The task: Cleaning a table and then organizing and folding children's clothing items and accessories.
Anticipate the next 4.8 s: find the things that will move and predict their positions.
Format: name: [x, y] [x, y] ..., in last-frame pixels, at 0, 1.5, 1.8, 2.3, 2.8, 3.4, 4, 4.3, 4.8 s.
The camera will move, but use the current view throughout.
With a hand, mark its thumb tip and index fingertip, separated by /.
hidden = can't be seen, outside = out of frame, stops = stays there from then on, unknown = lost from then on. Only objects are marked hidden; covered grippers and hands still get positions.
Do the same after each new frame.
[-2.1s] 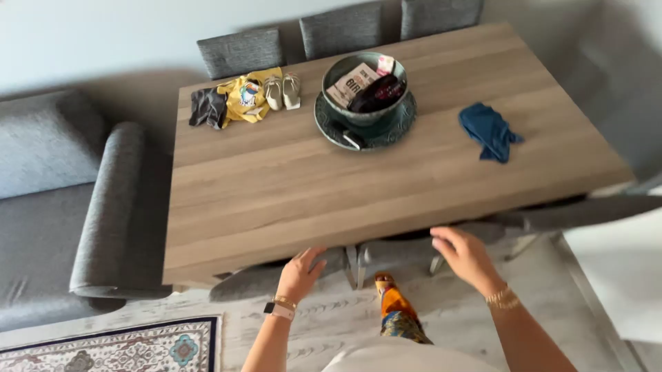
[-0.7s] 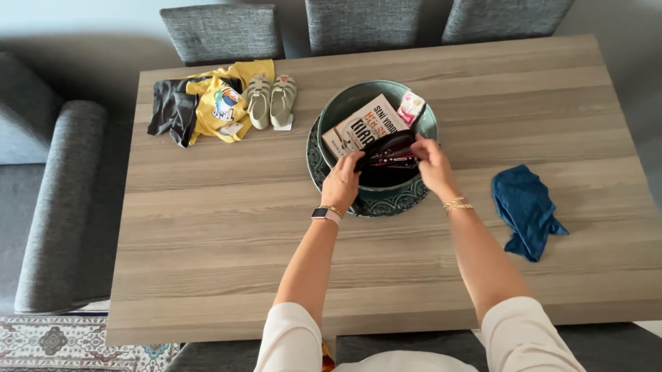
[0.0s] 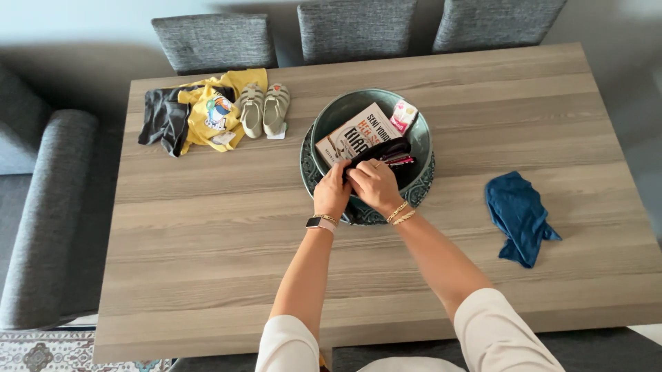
blue cleaning cloth: [519, 216] [517, 188] [440, 205] [416, 289] [367, 257] [262, 311] [268, 195] [191, 231] [322, 243]
left hand: [348, 179]/[349, 161] [339, 168]/[326, 151] [365, 225]/[364, 210] [308, 284]/[310, 268] [234, 320]/[227, 304] [202, 291]/[198, 277] [213, 291]/[209, 273] [214, 290]/[209, 273] [220, 289]/[215, 276]
right hand: [349, 177]/[350, 174] [493, 199]/[508, 178] [416, 212]/[422, 193] [422, 320]/[410, 291] [355, 244]/[366, 223] [257, 329]/[238, 308] [270, 182]/[281, 166] [179, 239]/[175, 216] [320, 232]/[326, 210]

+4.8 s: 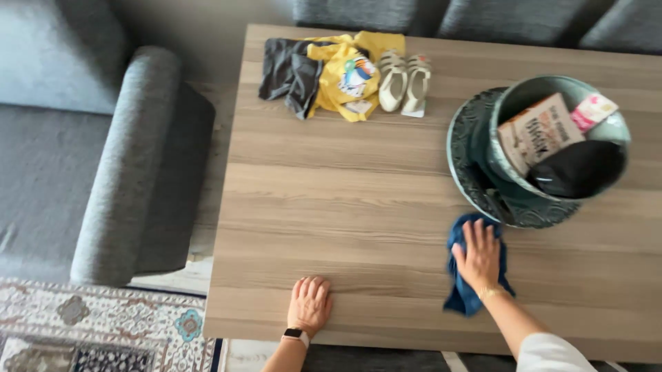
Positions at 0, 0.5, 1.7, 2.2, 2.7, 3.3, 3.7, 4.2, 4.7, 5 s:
blue cleaning cloth: [476, 262] [344, 180] [409, 311] [232, 323] [420, 334] [654, 326] [582, 228] [502, 226] [437, 180] [443, 142]
black remote control: [490, 199] [490, 199] [490, 199] [490, 199] [490, 199] [490, 199] [490, 199] [465, 205] [445, 214] [422, 257]
left hand: [332, 297]/[326, 281] [336, 297]/[332, 283] outside/[328, 363] outside outside [495, 338]/[484, 310] [490, 245]/[490, 220] [472, 221]/[482, 212] [453, 220]/[459, 211] [428, 251]/[419, 230]
right hand: [454, 245]/[467, 222] [320, 173]/[332, 149] [384, 304]/[407, 281] [208, 347]/[191, 324] [408, 363]/[389, 340] [627, 313]/[640, 290] [597, 213]/[611, 199] [488, 217]/[483, 206] [436, 191]/[443, 165] [437, 137]/[458, 121]

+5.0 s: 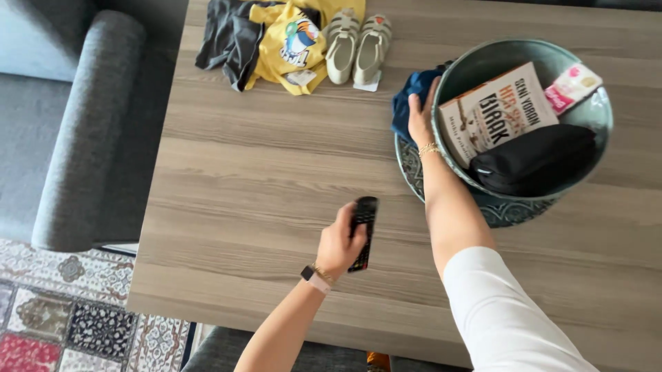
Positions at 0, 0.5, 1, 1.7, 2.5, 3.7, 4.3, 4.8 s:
blue cleaning cloth: [416, 101] [469, 211] [579, 156] [586, 110] outside outside outside [510, 314]
black remote control: [361, 234] [407, 190] [489, 184] stops
left hand: [364, 227]/[357, 203] [405, 172]/[394, 167] [460, 198]/[447, 184] [502, 239]/[487, 217] [600, 279]/[598, 257] [638, 292]/[633, 263] outside outside
right hand: [408, 95]/[436, 75] [448, 200]/[449, 176] [528, 152]/[527, 136] [567, 117]/[565, 93] [647, 324]/[628, 288] outside outside [481, 332]/[481, 299]

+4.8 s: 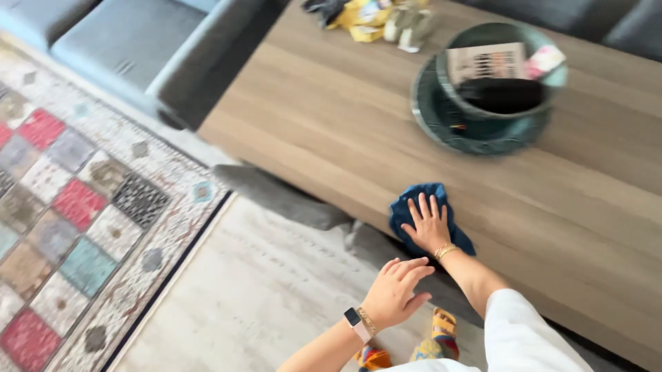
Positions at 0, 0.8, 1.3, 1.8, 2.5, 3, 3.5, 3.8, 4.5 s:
blue cleaning cloth: [426, 217] [315, 129] [270, 102] [285, 127] [314, 61] [307, 97] [342, 85] [346, 87] [374, 82]
pale child's sandal: [397, 23] [397, 23] [397, 23] [397, 23] [397, 23] [397, 23] outside outside outside
pale child's sandal with tag: [417, 29] [417, 29] [417, 29] [417, 29] [417, 29] [417, 29] [427, 4] outside [396, 2]
yellow child's T-shirt: [366, 16] [366, 16] [366, 16] [366, 16] [366, 16] [366, 16] [366, 16] [366, 16] outside
dark gray child's shorts: [325, 9] [325, 9] [325, 9] [325, 9] [325, 9] [325, 9] [325, 9] [325, 9] [361, 4]
left hand: [428, 298]/[432, 271] [258, 175]/[260, 159] [214, 137]/[219, 125] [213, 105]/[222, 99] [291, 56]/[301, 52] [404, 31]/[419, 22] [412, 18]/[413, 19] outside [374, 24]/[375, 17]
right hand: [401, 226]/[409, 199] [297, 132]/[306, 111] [257, 109]/[266, 91] [277, 122]/[297, 114] [301, 61]/[315, 49] [305, 88]/[322, 88] [345, 77]/[359, 80] [349, 79]/[363, 82] [379, 72]/[394, 81]

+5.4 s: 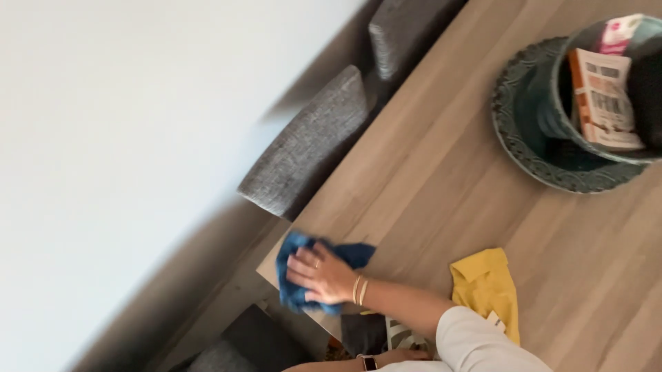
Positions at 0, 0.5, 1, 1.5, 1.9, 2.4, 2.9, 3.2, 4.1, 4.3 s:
blue cleaning cloth: [316, 271] [507, 227] [491, 370] outside stops
pale child's sandal: [354, 280] [369, 308] [346, 198] [335, 179] [331, 184] [322, 252] stops
pale child's sandal with tag: [388, 280] [404, 321] [377, 196] [357, 186] [356, 186] [360, 208] stops
yellow child's T-shirt: [429, 265] [452, 315] [419, 213] [420, 205] [420, 217] [412, 361] outside outside outside outside
dark gray child's shorts: [342, 303] [335, 325] [363, 256] outside stops
white barcode price tag: [430, 216] [430, 216] [430, 216] [448, 242] [485, 253] outside outside outside [518, 333] [513, 325]
right hand: [306, 297]/[289, 274] [479, 222]/[501, 198] [473, 351]/[508, 346] [439, 240]/[447, 253] [477, 246]/[485, 238] [543, 370]/[538, 344] outside outside [531, 324]/[527, 318] [516, 319]/[530, 308]

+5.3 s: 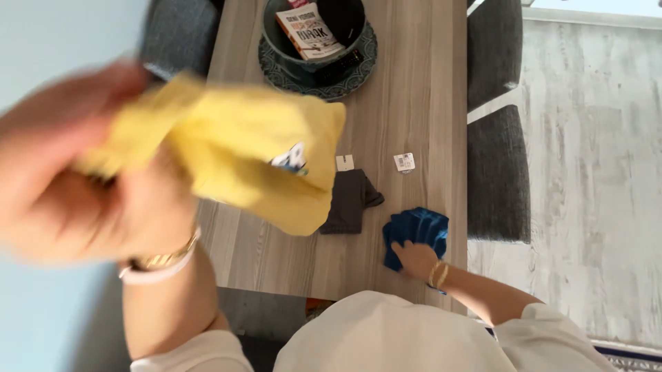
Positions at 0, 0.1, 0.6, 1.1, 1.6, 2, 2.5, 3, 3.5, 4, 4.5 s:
blue cleaning cloth: [416, 238] [413, 235] [390, 231] stops
pale child's sandal: [226, 189] [226, 189] [226, 189] [220, 178] [231, 117] [237, 127] stops
pale child's sandal with tag: [271, 174] [271, 174] [271, 174] [268, 165] [265, 120] [260, 129] stops
yellow child's T-shirt: [248, 150] [202, 191] [90, 296] [57, 218] [80, 193] [87, 192] [118, 229] [137, 254] [148, 257] [141, 282] [169, 255]
dark gray child's shorts: [350, 200] [350, 200] [285, 187] [294, 176] [294, 176] [294, 176] [280, 180] [129, 207] [129, 207] [129, 207] hidden
left hand: [131, 118]/[110, 116] [70, 182]/[60, 182] [8, 309]/outside [29, 236]/[6, 241] [61, 211]/[42, 205] [78, 212]/[65, 204] [133, 200]/[131, 188] [116, 265]/[129, 225] [54, 241]/[58, 230] [47, 241]/[43, 233] [86, 216]/[74, 204]
right hand: [404, 275]/[396, 248] [411, 267]/[393, 244] [316, 203]/[311, 191] [259, 186]/[238, 180] [246, 136]/[247, 136] [252, 157]/[250, 131] [299, 167]/[318, 162] [178, 231]/[185, 227] [242, 241]/[229, 212] [255, 257]/[261, 262] [287, 200]/[283, 195]

